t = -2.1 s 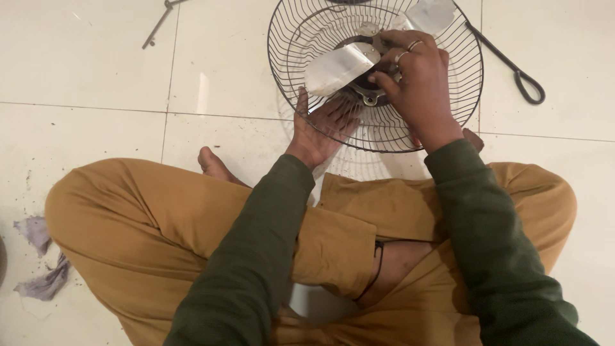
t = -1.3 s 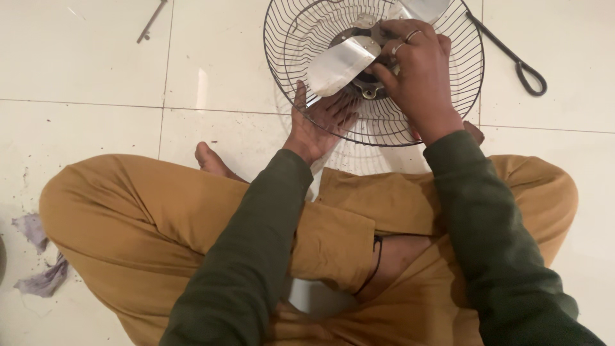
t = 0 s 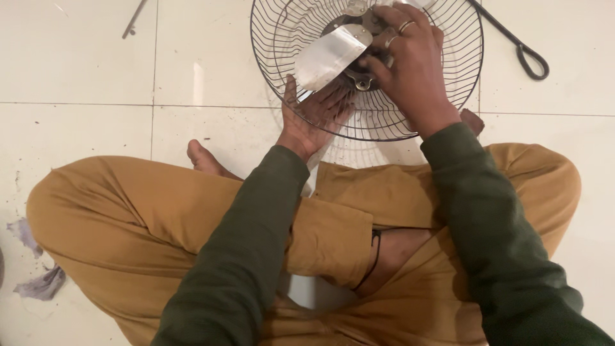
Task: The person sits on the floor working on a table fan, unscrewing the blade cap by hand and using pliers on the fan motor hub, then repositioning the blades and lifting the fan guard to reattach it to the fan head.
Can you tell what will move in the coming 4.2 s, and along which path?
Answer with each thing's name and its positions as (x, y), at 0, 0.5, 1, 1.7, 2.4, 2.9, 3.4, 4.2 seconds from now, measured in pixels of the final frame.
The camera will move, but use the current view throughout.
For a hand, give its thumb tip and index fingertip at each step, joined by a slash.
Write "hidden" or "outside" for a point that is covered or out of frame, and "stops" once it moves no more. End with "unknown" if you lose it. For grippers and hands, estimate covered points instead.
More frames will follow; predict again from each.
right hand: (368, 67)/(375, 54) (368, 63)/(372, 52) (410, 28)/(407, 21) (379, 48)/(374, 36) (380, 48)/(378, 50) (384, 54)/(382, 51) (377, 53)/(381, 50) (379, 56)/(383, 51)

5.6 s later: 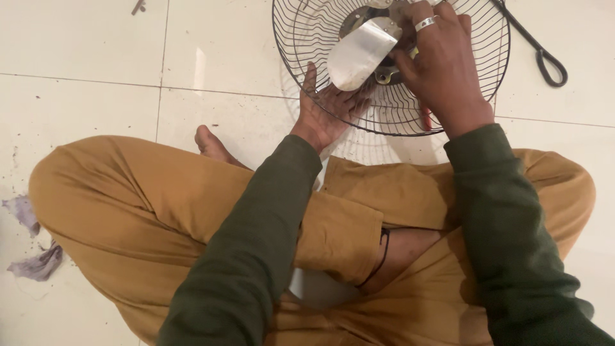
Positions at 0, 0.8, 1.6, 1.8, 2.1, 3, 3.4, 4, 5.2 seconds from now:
black wire fan guard with motor: (388, 44) (386, 44) (390, 45) (391, 44) (390, 43) (388, 40) (387, 40) (395, 35) (402, 47)
silver metal fan blades: (403, 13) (402, 13) (405, 11) (402, 10) (406, 12) (403, 9) (403, 9) (410, 9) (419, 26)
right hand: (401, 53)/(406, 22) (395, 41)/(402, 17) (390, 33)/(399, 8) (394, 41)/(399, 5) (397, 38)/(406, 11) (426, 47)/(426, 41) (401, 60)/(397, 47) (406, 63)/(417, 46) (399, 73)/(429, 64)

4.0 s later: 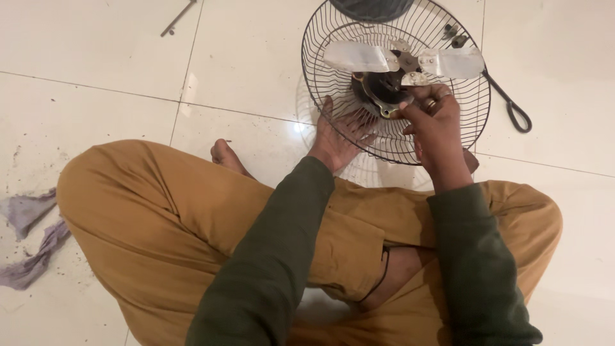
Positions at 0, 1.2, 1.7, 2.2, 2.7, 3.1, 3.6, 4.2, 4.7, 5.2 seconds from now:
black wire fan guard with motor: (392, 81) (397, 91) (398, 93) (399, 95) (399, 97) (399, 97) (400, 98) (406, 103) (407, 101) (411, 97)
silver metal fan blades: (408, 62) (415, 76) (415, 77) (415, 79) (416, 81) (418, 80) (419, 82) (426, 90) (426, 84) (423, 80)
left hand: (325, 95)/(366, 106) (322, 99)/(368, 110) (324, 100)/(368, 110) (323, 99)/(369, 112) (324, 99)/(368, 112) (323, 101)/(368, 112) (324, 100)/(366, 115) (326, 102)/(373, 117) (331, 101)/(373, 117) (339, 99)/(379, 113)
right hand: (404, 104)/(413, 92) (396, 112)/(422, 107) (401, 112)/(429, 105) (402, 116)/(432, 109) (398, 115)/(427, 108) (402, 114)/(427, 106) (401, 116)/(425, 108) (411, 115)/(435, 99) (408, 111)/(426, 73) (407, 106)/(401, 69)

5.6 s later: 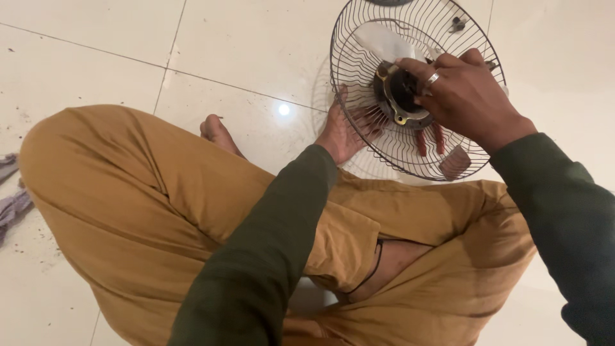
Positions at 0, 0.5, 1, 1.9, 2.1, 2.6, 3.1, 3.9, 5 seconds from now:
black wire fan guard with motor: (413, 88) (414, 90) (414, 88) (412, 88) (410, 88) (411, 85) (414, 86) (416, 87) (414, 76)
silver metal fan blades: (430, 62) (437, 66) (431, 69) (429, 67) (429, 69) (431, 64) (431, 66) (429, 64) (442, 61)
left hand: (341, 85)/(376, 104) (342, 85)/(378, 105) (344, 84)/(378, 105) (343, 85)/(376, 104) (343, 86)/(376, 105) (342, 84)/(379, 100) (344, 85)/(384, 101) (345, 86)/(385, 100) (376, 82)/(363, 61)
right hand: (421, 98)/(402, 64) (427, 119)/(397, 76) (425, 99)/(400, 78) (421, 108)/(401, 89) (425, 105)/(403, 94) (424, 100)/(388, 89) (426, 109)/(392, 93) (428, 105)/(386, 91) (380, 149)/(389, 142)

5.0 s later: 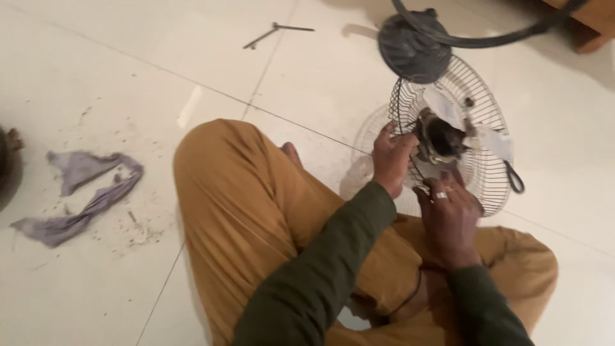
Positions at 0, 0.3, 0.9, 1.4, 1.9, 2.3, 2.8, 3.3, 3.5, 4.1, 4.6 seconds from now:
black wire fan guard with motor: (446, 136) (438, 101) (403, 115) (385, 119) (414, 124) (422, 129) (425, 156) (441, 164) (434, 151) (469, 93) (509, 107)
silver metal fan blades: (469, 128) (470, 95) (429, 125) (400, 132) (423, 149) (424, 165) (442, 198) (445, 208) (436, 187) (442, 150) (487, 168)
black fan stand with U-shaped bracket: (414, 42) (414, 42) (414, 42) (414, 42) (414, 42) (414, 42) (414, 42) (411, 62) (395, 88) (395, 167) (525, 188)
left hand: (413, 138)/(399, 122) (410, 117)/(395, 91) (371, 121)/(362, 88) (336, 114)/(341, 79) (360, 104)/(385, 61) (452, 38)/(446, 37) outside outside (329, 33)/(332, 20) (327, 124)/(325, 99) (481, 95)/(439, 21)
right hand: (418, 190)/(427, 184) (408, 174)/(416, 173) (397, 174)/(390, 171) (419, 178)/(407, 177) (455, 183)/(423, 161) (464, 199)/(434, 174) (485, 189)/(464, 172) (466, 191)/(447, 174) (458, 205)/(440, 187) (516, 199)/(473, 165) (524, 202)/(481, 160)

